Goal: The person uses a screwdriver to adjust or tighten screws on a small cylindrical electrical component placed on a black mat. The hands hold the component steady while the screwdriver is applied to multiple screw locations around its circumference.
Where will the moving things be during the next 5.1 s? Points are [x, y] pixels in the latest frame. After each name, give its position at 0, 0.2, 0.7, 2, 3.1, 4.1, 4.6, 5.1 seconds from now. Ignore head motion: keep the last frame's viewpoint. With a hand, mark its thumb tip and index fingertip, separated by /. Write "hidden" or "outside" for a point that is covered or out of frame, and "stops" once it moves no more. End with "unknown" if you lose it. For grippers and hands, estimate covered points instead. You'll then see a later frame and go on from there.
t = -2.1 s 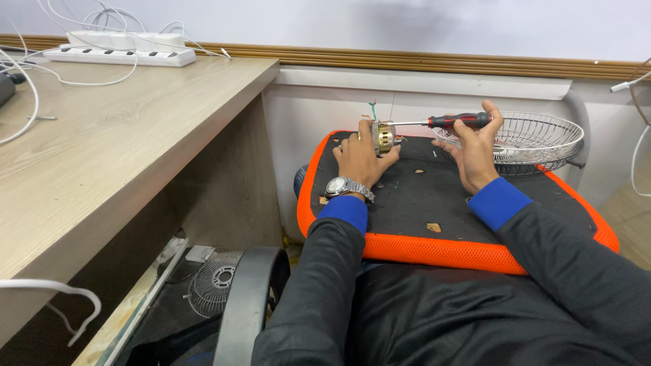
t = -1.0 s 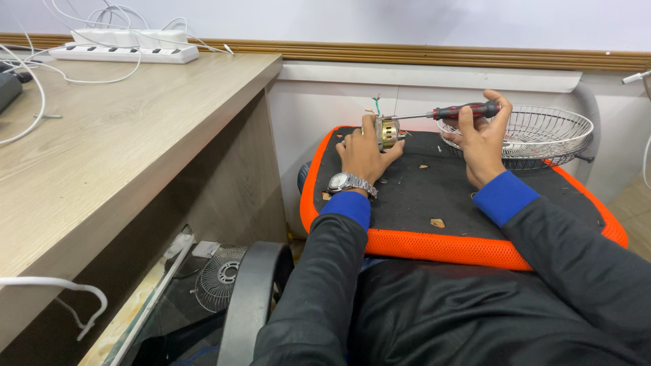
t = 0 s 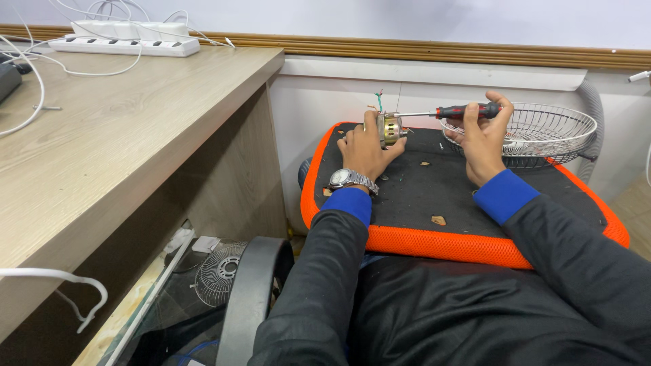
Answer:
small brass-colored fan motor: [389, 128] [387, 130] [388, 128] [388, 128] [389, 131] [385, 129] [400, 136] [396, 134]
red and black screwdriver: [450, 112] [449, 111] [449, 107] [448, 106] [450, 109] [458, 103] [456, 103] [470, 106]
left hand: [405, 144]/[376, 115] [404, 143]/[374, 115] [404, 142]/[374, 115] [404, 142]/[374, 115] [405, 145]/[376, 115] [396, 156]/[369, 111] [417, 143]/[387, 125] [401, 130]/[383, 115]
right hand: [470, 105]/[487, 94] [468, 110]/[493, 88] [466, 102]/[491, 83] [468, 97]/[490, 83] [467, 103]/[487, 87] [475, 104]/[507, 84] [482, 98]/[511, 82] [491, 100]/[530, 82]

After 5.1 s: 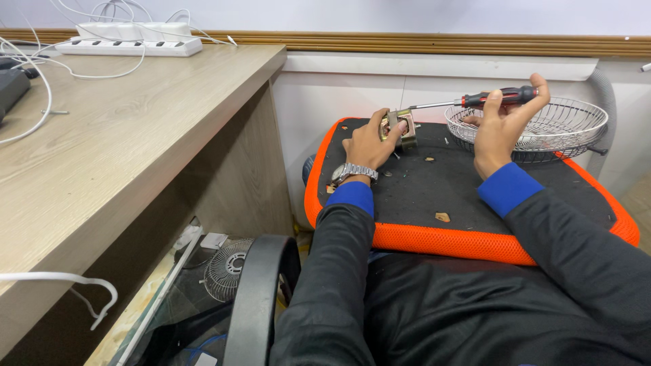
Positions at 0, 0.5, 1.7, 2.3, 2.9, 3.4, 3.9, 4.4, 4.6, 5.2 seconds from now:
red and black screwdriver: [473, 101] [459, 103] stops
left hand: [404, 126]/[385, 111] [417, 155]/[385, 112] [404, 159]/[385, 111] [398, 160]/[384, 112] [398, 161]/[384, 113] [400, 159]/[384, 112] stops
right hand: [495, 95]/[535, 76] [478, 96]/[512, 74] [476, 94]/[503, 79] [475, 97]/[501, 78] [481, 103]/[510, 82] [480, 100]/[503, 79] [479, 96]/[502, 78] [484, 98]/[506, 81] [477, 95]/[503, 75] [478, 102]/[507, 81]

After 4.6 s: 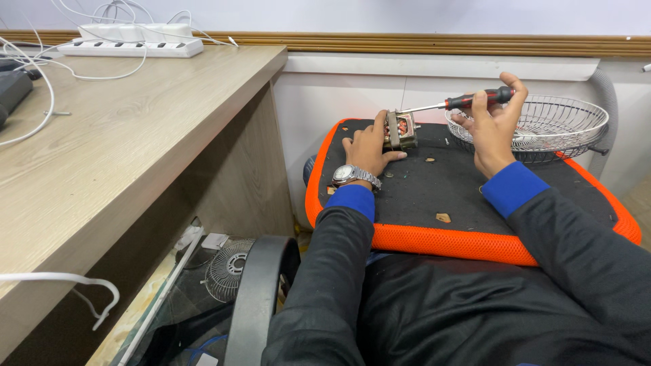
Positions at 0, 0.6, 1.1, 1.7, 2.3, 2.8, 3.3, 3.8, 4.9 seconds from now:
right hand: [478, 93]/[504, 73] [479, 101]/[508, 79] [476, 94]/[504, 74] [483, 99]/[508, 79] [475, 94]/[500, 77] [480, 97]/[505, 77] [494, 97]/[504, 79] [488, 91]/[502, 75] [487, 85]/[477, 94]

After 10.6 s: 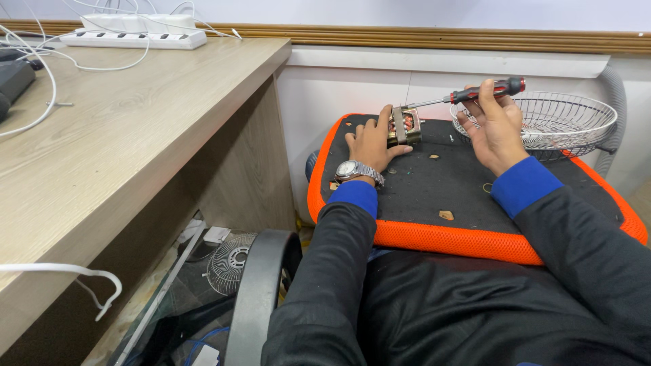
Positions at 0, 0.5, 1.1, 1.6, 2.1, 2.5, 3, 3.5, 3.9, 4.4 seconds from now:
small brass-colored fan motor: [403, 126] [405, 125] [406, 124] [384, 117] [387, 119] [399, 122] [399, 122] [397, 121] [398, 120] [404, 122]
red and black screwdriver: [465, 95] [469, 92] [451, 135] [437, 145] hidden hidden hidden hidden hidden hidden
long metal screw: hidden hidden hidden [394, 149] [400, 152] [404, 154] [409, 157] [413, 145] [424, 120] [422, 116]
left hand: [411, 152]/[389, 107] [413, 153]/[391, 96] [405, 153]/[405, 105] [394, 125]/[365, 104] [395, 129]/[369, 100] [406, 136]/[390, 100] [405, 135]/[390, 101] [405, 138]/[377, 103] [405, 138]/[378, 103] [411, 139]/[384, 109]
right hand: [489, 81]/[481, 87] [495, 82]/[490, 80] [434, 128]/[445, 115] [425, 147]/[427, 133] [405, 163]/[399, 154] [404, 162]/[403, 150] [411, 160]/[420, 154] [417, 146]/[422, 145] [433, 119]/[433, 112] [430, 117]/[431, 110]

